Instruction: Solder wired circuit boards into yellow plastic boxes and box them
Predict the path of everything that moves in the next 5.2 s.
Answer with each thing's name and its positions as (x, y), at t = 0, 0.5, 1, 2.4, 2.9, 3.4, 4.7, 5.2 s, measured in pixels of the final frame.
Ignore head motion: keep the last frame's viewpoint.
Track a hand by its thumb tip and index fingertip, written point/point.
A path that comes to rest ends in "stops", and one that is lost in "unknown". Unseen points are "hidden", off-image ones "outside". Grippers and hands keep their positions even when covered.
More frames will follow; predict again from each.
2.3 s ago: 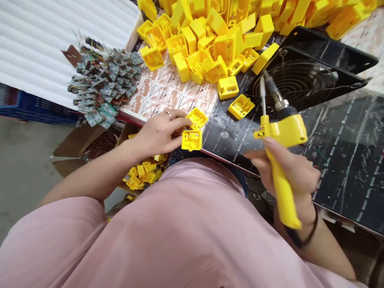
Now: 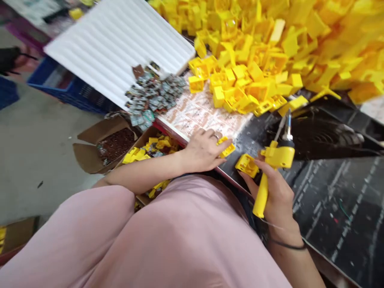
yellow soldering gun: (273, 164) (274, 159) (251, 145) (266, 157) (278, 177) (292, 203) (283, 205) (294, 202)
yellow plastic box: (247, 166) (243, 160) (236, 158) (244, 158) stops
wired circuit board assembly: (139, 73) (164, 52) (146, 40) (193, 120) (193, 118) stops
left hand: (223, 158)/(227, 140) (178, 70)/(170, 69) (148, 5)/(153, 26) (200, 146)/(194, 139) (208, 144)/(209, 149) (215, 150)/(213, 153) (217, 149)/(213, 150) (218, 147)/(212, 152)
right hand: (242, 170)/(254, 156) (240, 166)/(255, 149) (226, 159)/(231, 143) (240, 160)/(243, 154) unknown

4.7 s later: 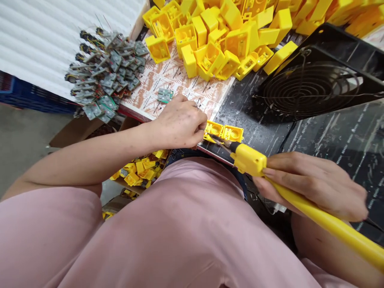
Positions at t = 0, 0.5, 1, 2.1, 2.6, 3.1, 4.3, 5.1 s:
yellow soldering gun: (273, 180) (285, 174) (277, 176) hidden hidden hidden (277, 97) (290, 136)
yellow plastic box: (233, 134) (233, 134) (233, 134) (233, 134) (233, 134) (233, 134) (244, 120) (216, 119)
wired circuit board assembly: (165, 97) (167, 96) (166, 96) (167, 96) (166, 96) (166, 96) (187, 120) (193, 121)
left hand: (201, 129)/(197, 132) (201, 127)/(196, 134) (202, 122)/(203, 122) (203, 122)/(202, 125) (202, 122)/(203, 125) (202, 129)/(201, 129) (175, 101)/(181, 100) (198, 108)/(201, 110)
right hand: (258, 178)/(263, 178) (260, 166)/(289, 151) (255, 167)/(286, 154) unknown

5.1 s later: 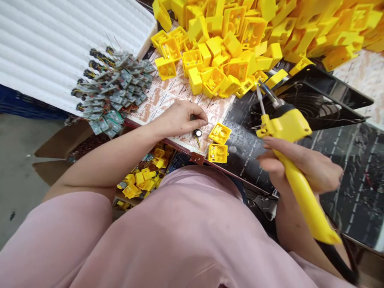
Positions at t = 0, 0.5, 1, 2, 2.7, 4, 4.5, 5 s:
yellow soldering gun: (291, 156) (302, 173) (270, 182) (286, 179) (270, 175) (309, 185) (312, 185) (276, 156)
yellow plastic box: (230, 86) (230, 86) (230, 86) (230, 86) (230, 86) (230, 86) (230, 87) (224, 142)
wired circuit board assembly: (197, 134) (198, 145) (198, 147) (198, 147) (198, 146) (203, 115) hidden hidden
left hand: (203, 123)/(205, 125) (206, 128)/(207, 130) (207, 131)/(206, 131) (206, 131)/(205, 132) (211, 124)/(211, 125) (214, 162)/(225, 149) (231, 102)/(239, 87) (223, 145)/(227, 118)
right hand: (255, 158)/(264, 143) (305, 162)/(313, 150) (248, 169)/(254, 177) (259, 166)/(278, 155) (249, 163)/(263, 166) (284, 169)/(317, 162) (280, 169)/(326, 160) unknown

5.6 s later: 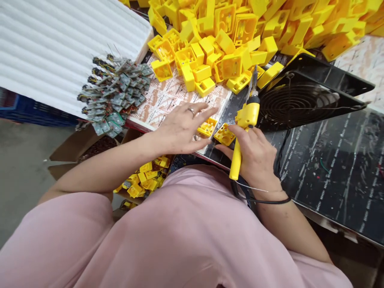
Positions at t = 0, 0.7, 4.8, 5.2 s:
yellow soldering gun: (245, 128) (236, 134) (298, 185) (325, 172)
yellow plastic box: (225, 134) (213, 146) stops
yellow plastic box: (207, 127) (209, 120) (222, 132) (222, 132)
wired circuit board assembly: hidden hidden (191, 129) (196, 135)
left hand: (206, 136)/(212, 111) (206, 127)/(212, 116) (193, 117)/(186, 115) (202, 122)/(201, 124)
right hand: (218, 145)/(227, 127) (216, 153)/(216, 134) (271, 192)/(312, 156) (365, 190)/(323, 146)

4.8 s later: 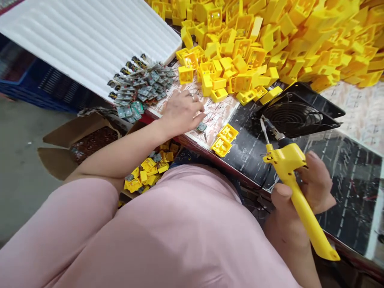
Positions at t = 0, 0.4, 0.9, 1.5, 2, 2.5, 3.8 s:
yellow soldering gun: (291, 178) (311, 170) (300, 173) (278, 168) (272, 167) (266, 172) (285, 173)
wired circuit board assembly: (201, 127) (204, 134) (207, 128) (213, 132) (214, 131) (215, 134) (213, 127)
left hand: (205, 117)/(198, 115) (212, 123)/(209, 125) (218, 124)/(216, 127) (220, 125)/(218, 127) (221, 126)/(217, 128) (218, 130)/(215, 132) (221, 129)/(222, 124)
right hand: (269, 182)/(303, 156) (340, 181)/(310, 151) (284, 162)/(304, 151) (257, 160)/(276, 152) (254, 156)/(265, 162) (249, 162)/(257, 167) (265, 164)/(281, 156)

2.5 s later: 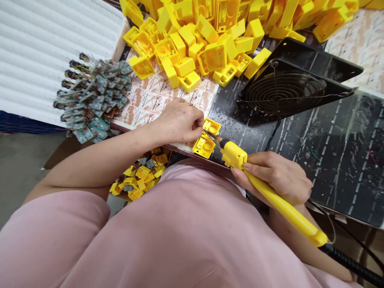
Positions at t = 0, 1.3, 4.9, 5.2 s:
yellow soldering gun: (253, 176) (275, 177) hidden (254, 203)
wired circuit board assembly: (196, 132) (192, 126) (178, 111) (177, 110)
left hand: (198, 128)/(196, 130) (200, 127)/(202, 118) (191, 143)/(188, 146) (193, 142)/(189, 144)
right hand: (234, 165)/(242, 172) (253, 163)/(268, 158) unknown

